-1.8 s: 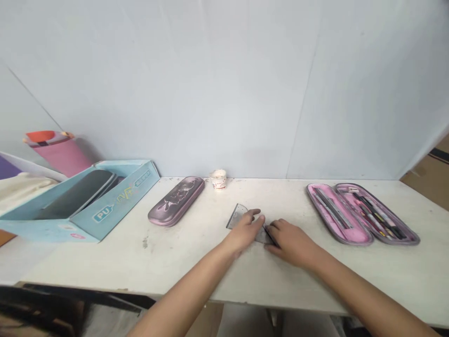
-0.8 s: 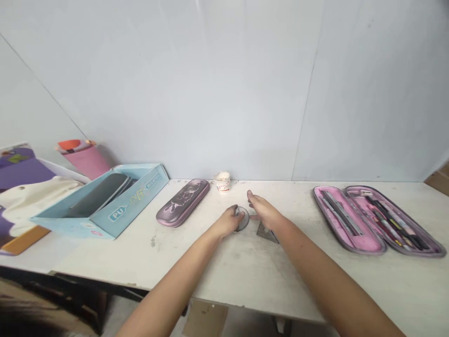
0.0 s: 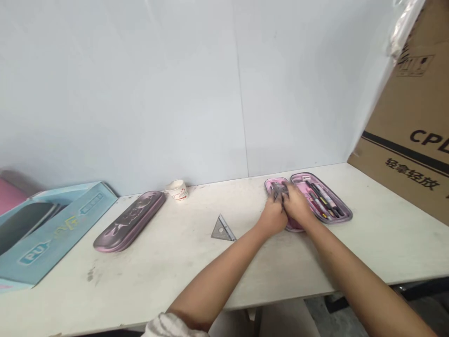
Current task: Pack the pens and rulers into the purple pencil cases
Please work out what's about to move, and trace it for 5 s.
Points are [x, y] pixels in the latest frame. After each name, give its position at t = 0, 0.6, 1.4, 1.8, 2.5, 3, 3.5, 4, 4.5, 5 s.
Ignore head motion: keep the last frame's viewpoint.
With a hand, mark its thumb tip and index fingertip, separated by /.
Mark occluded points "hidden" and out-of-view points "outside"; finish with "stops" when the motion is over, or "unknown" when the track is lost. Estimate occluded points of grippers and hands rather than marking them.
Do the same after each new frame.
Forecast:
purple embossed pencil case: [309, 199] [309, 199] [309, 199] [296, 204] [270, 207] [235, 201] [210, 207] [211, 210] [226, 214] [233, 218]
gray transparent protractor: [279, 193] [287, 207] hidden hidden hidden hidden hidden hidden hidden hidden
gray triangular set square: [222, 230] [227, 236] [285, 198] [283, 207] hidden hidden hidden hidden hidden hidden
left hand: [284, 209]/[287, 193] [218, 240]/[222, 233] [262, 219]/[267, 209] [268, 222]/[276, 214] [279, 212]/[273, 189] [237, 189]/[228, 191] [222, 200]/[210, 199] [216, 199]/[207, 199] [239, 205]/[225, 204] [256, 208]/[246, 205]
right hand: [286, 194]/[283, 183] [233, 219]/[229, 218] [287, 198]/[286, 189] [326, 197]/[329, 193] [292, 180]/[274, 188] [257, 217]/[256, 209] [254, 210]/[259, 213] [233, 221]/[236, 217] [267, 206]/[270, 209] [249, 202]/[255, 214]

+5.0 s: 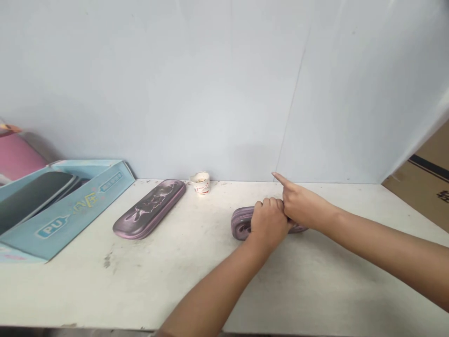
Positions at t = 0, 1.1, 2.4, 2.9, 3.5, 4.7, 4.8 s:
purple embossed pencil case: [267, 222] [265, 223] [350, 207] [235, 228] [176, 232] [186, 222] [186, 222]
purple embossed pencil case: [150, 208] [150, 208] [150, 208] [150, 208] [148, 212] [266, 134] [287, 124]
left hand: [294, 216]/[280, 211] [230, 215]/[239, 217] [321, 195]/[322, 190] [232, 223]/[220, 209] [160, 203]/[157, 195] [254, 134]/[249, 141] [252, 105]/[260, 123]
right hand: [290, 209]/[294, 223] [279, 208]/[280, 209] [383, 204]/[379, 185] [245, 231]/[247, 215] [175, 223]/[183, 213] [332, 118]/[323, 122] [353, 128]/[336, 133]

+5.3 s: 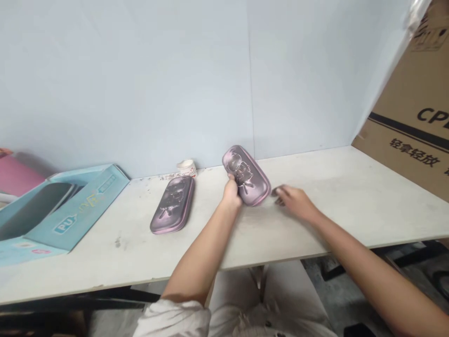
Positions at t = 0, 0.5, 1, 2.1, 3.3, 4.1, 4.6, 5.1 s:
purple embossed pencil case: [247, 175] [274, 181] [270, 186] [229, 178] [283, 119] [244, 154] [278, 151] [321, 183]
bunch of pens and rulers: hidden [275, 189] [283, 190] [214, 199] [227, 185] [216, 189] stops
left hand: [234, 171]/[246, 173] [262, 165]/[261, 171] [292, 181]/[281, 169] [220, 174]/[214, 167] [237, 167]/[231, 170] [224, 153]/[238, 155] [266, 140]/[262, 131] [307, 163]/[295, 162]
right hand: [273, 191]/[270, 194] [292, 177]/[290, 174] [297, 191]/[295, 174] [226, 177]/[223, 164] [318, 134]/[320, 104] [248, 174]/[249, 187] [312, 142]/[319, 158] [317, 163]/[327, 142]

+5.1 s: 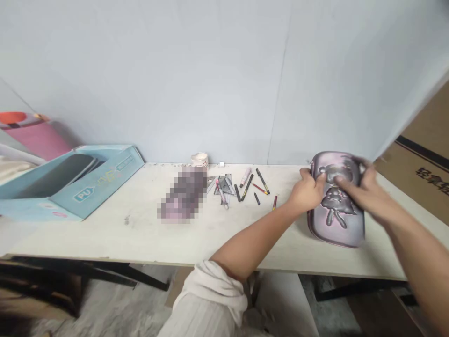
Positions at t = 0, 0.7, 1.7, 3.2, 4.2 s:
purple embossed pencil case: [336, 198] [270, 185] [266, 180] stops
bunch of pens and rulers: [240, 188] [231, 187] [233, 188] [239, 188] [239, 188]
pale pink pen: [222, 194] [222, 194] [222, 194] [255, 187] [257, 185]
left hand: [325, 176]/[311, 173] [248, 171]/[244, 176] [232, 163]/[232, 161] [248, 190]/[247, 195] [247, 189]/[247, 191]
right hand: [337, 177]/[350, 158] [266, 168]/[270, 164] [243, 199]/[247, 199] [267, 184]/[264, 186] [266, 186]/[264, 181]

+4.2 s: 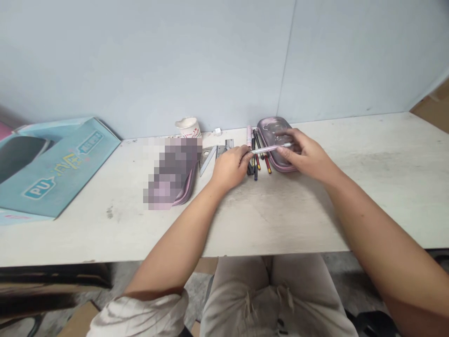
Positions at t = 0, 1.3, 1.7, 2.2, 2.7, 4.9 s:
purple embossed pencil case: [175, 172] [175, 172] [175, 172] [175, 172] [172, 176] outside
purple embossed pencil case: [279, 142] [279, 142] [279, 142] [279, 142] [274, 145] [259, 134]
bunch of pens and rulers: [242, 154] [242, 154] [242, 154] [242, 156] [232, 154] [232, 154]
pale pink pen: [268, 149] [259, 151] [261, 151] [251, 159] [232, 155] [232, 155]
left hand: [253, 156]/[253, 160] [248, 156]/[251, 156] [246, 158]/[249, 157] [258, 150]/[254, 156] [196, 146]/[183, 140] outside
right hand: [281, 149]/[276, 143] [278, 147]/[277, 148] [278, 150]/[278, 149] [256, 169]/[262, 166] [277, 152]/[283, 141] outside

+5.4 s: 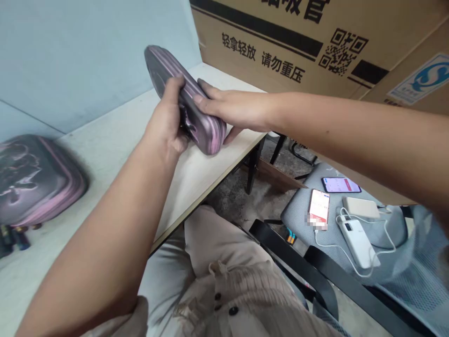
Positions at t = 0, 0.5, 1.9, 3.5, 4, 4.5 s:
purple embossed pencil case: [185, 98] [181, 124] [8, 154] hidden [214, 232] [225, 105]
bunch of pens and rulers: hidden [194, 127] [106, 176] hidden [87, 173] [87, 173]
left hand: [184, 75]/[200, 89] [129, 120]/[126, 121] [60, 140]/[60, 131] unknown
right hand: [191, 100]/[190, 87] [213, 112]/[207, 112] [68, 157]/[41, 133] [69, 284]/[109, 258] [206, 153]/[232, 154] [239, 97]/[243, 88]

